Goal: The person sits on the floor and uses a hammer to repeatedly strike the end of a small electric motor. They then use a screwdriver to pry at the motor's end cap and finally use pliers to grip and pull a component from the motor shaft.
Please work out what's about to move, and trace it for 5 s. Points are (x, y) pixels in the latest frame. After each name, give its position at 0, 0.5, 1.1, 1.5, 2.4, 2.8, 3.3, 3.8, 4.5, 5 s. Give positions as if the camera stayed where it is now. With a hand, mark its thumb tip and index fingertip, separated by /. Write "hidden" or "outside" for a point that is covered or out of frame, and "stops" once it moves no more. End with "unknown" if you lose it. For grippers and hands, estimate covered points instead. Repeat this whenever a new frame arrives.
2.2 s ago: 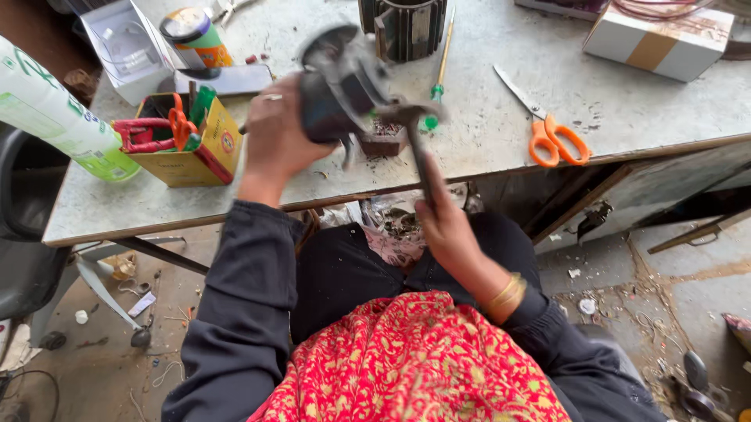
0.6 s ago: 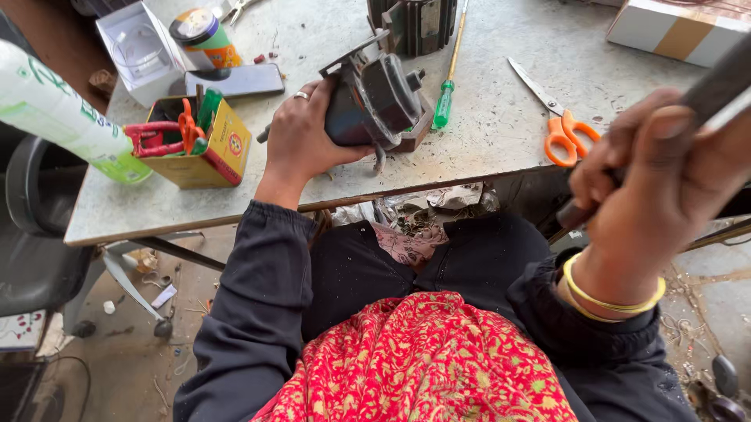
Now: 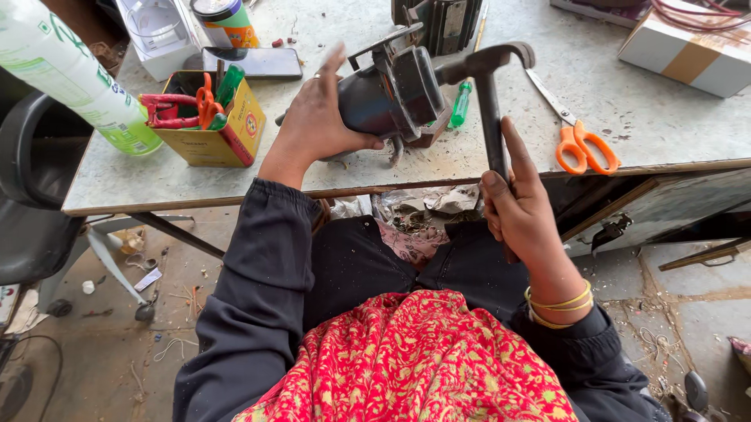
black electric motor: (378, 98) (380, 93) (390, 94) (393, 95) (385, 100) (387, 104) (388, 116) (386, 105) (375, 106) (379, 74)
claw hammer: (492, 129) (454, 120) (570, 68) (494, 108) (452, 134) (537, 129) (526, 144) (519, 146) (518, 156) (528, 155)
left hand: (381, 148)/(340, 51) (389, 143)/(347, 71) (393, 144)/(349, 71) (391, 148)/(351, 74) (392, 145)/(347, 69) (393, 159)/(332, 70) (389, 160)/(336, 83) (394, 159)/(335, 86) (374, 160)/(331, 94) (388, 137)/(330, 83)
right hand: (492, 177)/(516, 123) (458, 167)/(472, 124) (516, 164)/(544, 110) (481, 168)/(507, 99) (452, 166)/(474, 111) (531, 166)/(553, 127) (530, 176)/(541, 144) (527, 179)/(537, 148) (517, 189)/(537, 150) (520, 194)/(540, 159)

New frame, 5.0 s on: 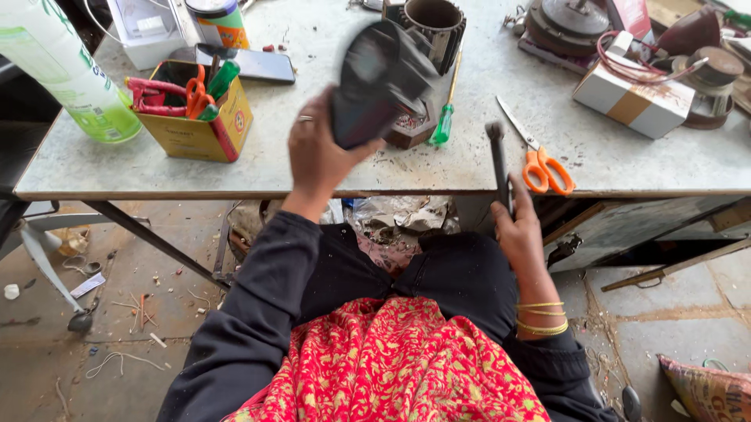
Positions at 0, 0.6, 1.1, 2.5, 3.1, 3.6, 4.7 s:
black electric motor: (375, 82) (402, 96) (359, 69) (366, 74) (442, 31) (437, 37) (435, 41)
claw hammer: (501, 170) (496, 182) (511, 119) (543, 133) (544, 122) (642, 65) (608, 69)
finned cylindrical metal housing: (432, 29) (432, 29) (432, 29) (434, 38) (443, 93) stops
left hand: (378, 142)/(329, 85) (393, 142)/(355, 78) (373, 125)/(319, 76) (378, 127)/(321, 69) (423, 81)/outside (423, 86)/(402, 6) (422, 80)/(407, 7)
right hand: (493, 204)/(511, 174) (488, 216)/(506, 185) (517, 151)/(522, 123) (428, 76)/(423, 59) (539, 146)/(557, 128) (629, 109)/(637, 91) (588, 102)/(608, 86)

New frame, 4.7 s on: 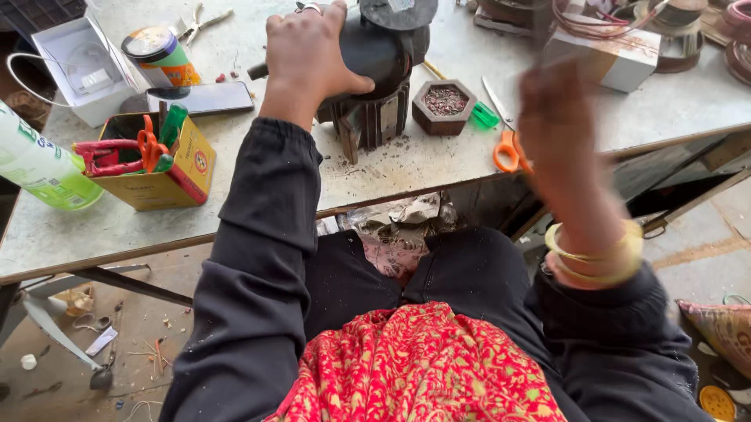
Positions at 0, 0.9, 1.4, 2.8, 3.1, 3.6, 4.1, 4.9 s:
black electric motor: (370, 41) (366, 37) (366, 18) (335, 30) (335, 40) (311, 31) outside (374, 23)
claw hammer: (544, 41) (447, 83) (510, 153) (581, 50) (441, 83) (527, 136) (556, 171) (502, 169)
left hand: (365, 84)/(333, 13) (362, 80)/(329, 6) (367, 56)/outside (331, 78)/outside (333, 86)/(296, 5) (327, 83)/(262, 21) (404, 27)/outside (330, 7)/outside
right hand: (531, 79)/(548, 59) (448, 138)/(469, 87) (501, 201)/(520, 158) (573, 90)/(540, 99) (433, 128)/(436, 97) (518, 179)/(521, 144) (547, 211)/(553, 177) (500, 213)/(509, 175)

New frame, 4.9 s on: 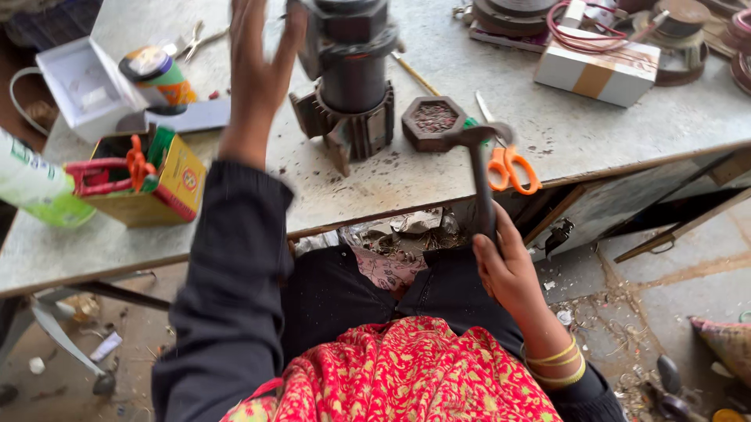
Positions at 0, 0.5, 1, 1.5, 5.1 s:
claw hammer: (482, 193) (441, 138) (400, 83) (488, 185) (673, 117)
finned cylindrical metal housing: (352, 124) (352, 124) (352, 124) (343, 113) (336, 137)
left hand: (304, 35)/(268, 0) outside/(299, 10) unknown
right hand: (479, 239)/(489, 200) (452, 131)/(461, 92) (438, 136)/(443, 114) (485, 229)/(502, 185) (503, 136)/(514, 111)

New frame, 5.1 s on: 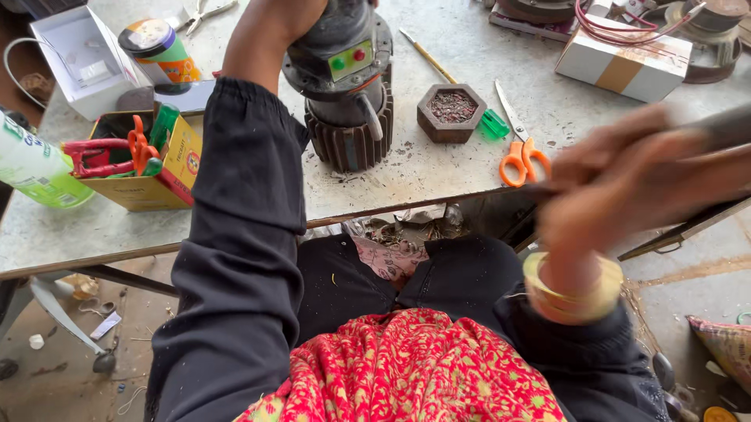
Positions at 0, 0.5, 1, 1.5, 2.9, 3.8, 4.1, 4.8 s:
black electric motor: hidden hidden (330, 70) (329, 58) (233, 171) (241, 204) (239, 215) (237, 228)
claw hammer: (710, 131) (585, 145) (478, 173) (446, 185) (430, 146) stops
long green-handled screwdriver: (451, 80) (451, 80) (451, 80) (451, 80) (451, 80) (451, 80) (405, 97) (510, 98)
right hand: (521, 141)/(535, 116) (487, 156)/(517, 111) (482, 215)/(495, 173) (472, 215)/(465, 188) (363, 168)/(353, 122) (388, 133)/(379, 131) (457, 113)/(452, 108) (530, 109)/(524, 90)

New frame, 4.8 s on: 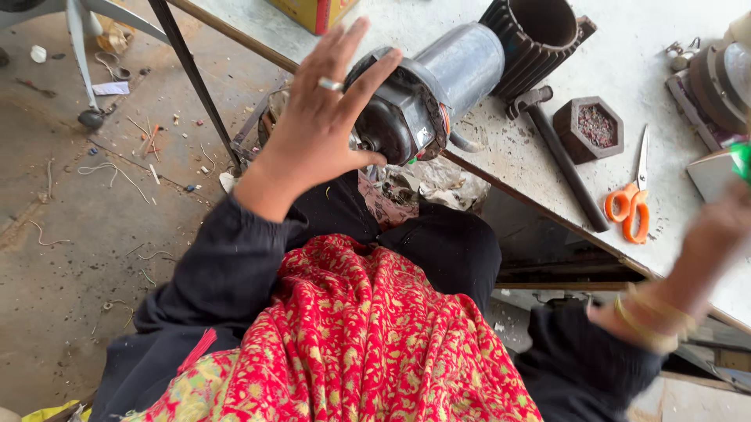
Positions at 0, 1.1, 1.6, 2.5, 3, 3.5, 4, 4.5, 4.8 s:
black electric motor: (425, 91) (462, 94) (478, 96) (476, 104) stops
long green-handled screwdriver: (739, 162) (510, 244) (506, 257) (513, 279) (532, 267) (530, 274) (530, 297) (555, 309) (551, 309)
left hand: (385, 161)/(393, 62) (428, 193)/(429, 65) (443, 167)/(477, 79) (467, 175)/(479, 96) (465, 178)/(479, 102) (468, 178)/(479, 103) (474, 182)/(481, 105) stops
right hand: (721, 186)/(733, 164) (499, 328)/(515, 303) (505, 356)/(489, 316) (522, 367)/(487, 324) (515, 373)/(543, 329) (518, 381)/(538, 336) (536, 388)/(523, 338) (557, 394)/(557, 340) (565, 384)/(543, 332)

